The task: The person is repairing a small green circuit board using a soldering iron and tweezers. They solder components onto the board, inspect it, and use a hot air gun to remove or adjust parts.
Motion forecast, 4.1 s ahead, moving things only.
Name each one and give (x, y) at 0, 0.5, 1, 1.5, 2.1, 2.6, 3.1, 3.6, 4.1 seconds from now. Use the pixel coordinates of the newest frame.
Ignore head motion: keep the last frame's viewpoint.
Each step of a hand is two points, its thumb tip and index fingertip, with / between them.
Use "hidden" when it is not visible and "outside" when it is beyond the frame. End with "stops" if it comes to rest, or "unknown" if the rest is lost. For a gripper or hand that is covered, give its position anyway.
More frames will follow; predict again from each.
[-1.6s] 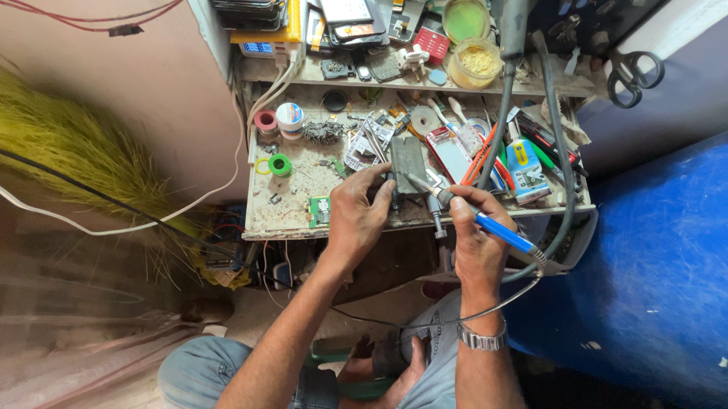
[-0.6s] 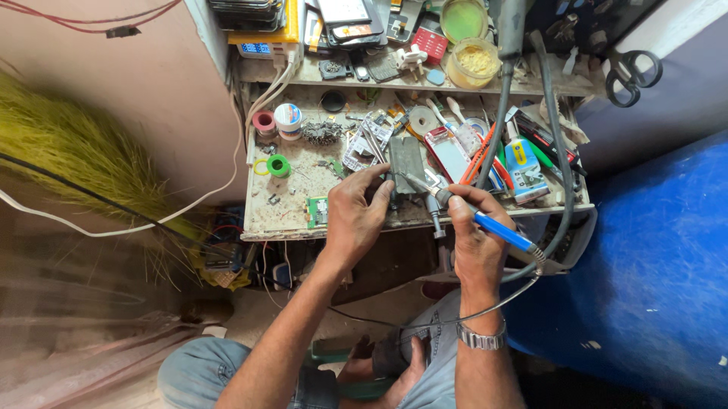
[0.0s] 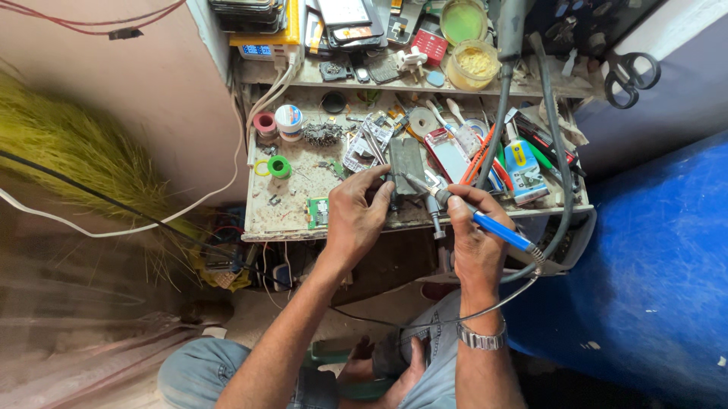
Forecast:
blue soldering iron: (479, 219) (478, 220) (486, 220) (497, 237) (415, 257) (398, 249) (382, 250) (381, 248) (371, 242)
small black rectangular component: (388, 178) (389, 177) (390, 176) (381, 182) (292, 213) (299, 214) (294, 219) (295, 211) (326, 241)
left hand: (392, 185)/(387, 167) (392, 185)/(388, 165) (392, 185)/(389, 166) (386, 195)/(382, 171) (294, 221)/(289, 201) (299, 221)/(293, 199) (288, 237)/(293, 225) (288, 243)/(297, 232) (317, 287)/(329, 269)
right hand: (453, 200)/(452, 190) (451, 202)/(450, 192) (463, 201)/(462, 191) (482, 214)/(481, 200) (392, 241)/(392, 225) (374, 247)/(381, 216) (357, 232)/(358, 217) (357, 231)/(354, 216) (339, 243)/(351, 214)

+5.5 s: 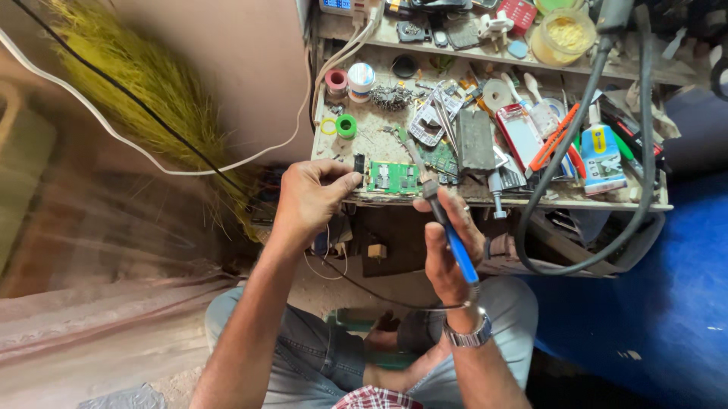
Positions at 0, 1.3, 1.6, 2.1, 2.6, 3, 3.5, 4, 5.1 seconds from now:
blue soldering iron: (447, 226) (459, 236) (458, 235) (469, 227) (464, 223) (461, 223) (456, 220) (423, 223) (427, 222)
small black rectangular component: (359, 165) (354, 163) (355, 166) (358, 188) (363, 193) (365, 193) (356, 177) (359, 184) (362, 198)
left hand: (358, 177)/(356, 176) (352, 174)/(348, 175) (351, 177)/(348, 176) (352, 210)/(354, 189) (350, 204)/(358, 192) (353, 208)/(362, 197) (357, 187)/(353, 173) (363, 198)/(369, 185) (366, 216)/(363, 204)
right hand: (428, 226)/(440, 191) (445, 226)/(441, 207) (442, 227)/(440, 206) (460, 220)/(458, 194) (450, 215)/(447, 189) (442, 219)/(443, 192) (436, 217)/(438, 191) (394, 212)/(400, 196) (394, 214)/(413, 193)

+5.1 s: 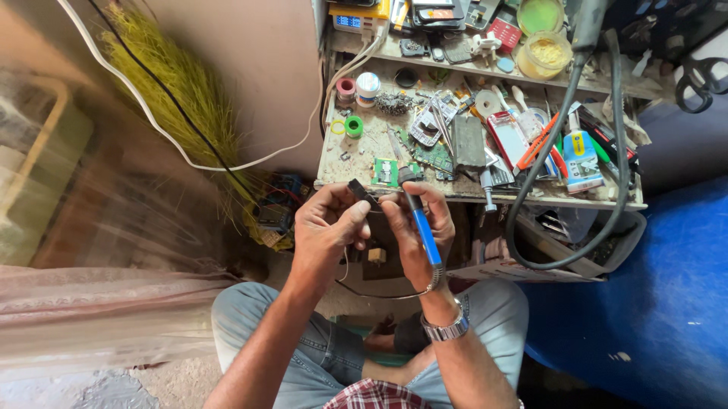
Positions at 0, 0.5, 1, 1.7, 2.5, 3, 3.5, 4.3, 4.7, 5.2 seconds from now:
blue soldering iron: (419, 215) (415, 214) (432, 212) (444, 214) (456, 224) (450, 223) stops
small black rectangular component: (359, 191) (373, 208) (357, 190) (357, 166) (361, 162) stops
left hand: (363, 206)/(360, 197) (371, 220)/(369, 202) (358, 201)/(354, 186) (359, 178)/(356, 164) (362, 171)/(344, 162) (361, 176)/(344, 168) stops
right hand: (389, 207)/(406, 187) (392, 213)/(401, 190) (410, 208)/(421, 184) (426, 207)/(433, 189) (444, 212)/(442, 200) (435, 208)/(429, 202) (433, 208)/(428, 202) (433, 203)/(429, 199) stops

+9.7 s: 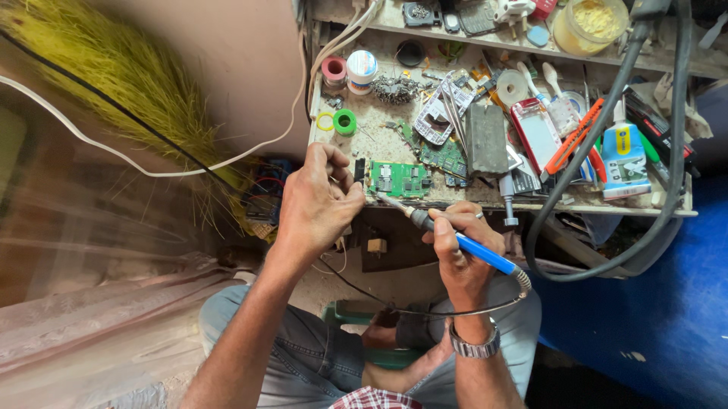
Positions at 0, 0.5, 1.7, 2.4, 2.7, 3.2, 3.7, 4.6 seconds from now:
blue soldering iron: (457, 239) (460, 240) (462, 240) (467, 238) (467, 238) (468, 238) (468, 239) (362, 311)
small black rectangular component: (359, 169) (359, 170) (359, 170) (359, 170) (359, 170) (357, 170) (357, 170) (347, 204)
left hand: (357, 187)/(341, 164) (357, 185)/(339, 164) (358, 186)/(339, 163) (358, 186)/(339, 164) (357, 185)/(339, 163) (355, 188)/(339, 159) (350, 186)/(333, 155) outside/(365, 398)
right hand: (439, 218)/(434, 213) (444, 220)/(436, 214) (446, 219)/(437, 212) (451, 218)/(440, 214) (452, 217)/(441, 214) (452, 217)/(441, 214) (454, 217)/(443, 213) (339, 284)/(333, 269)

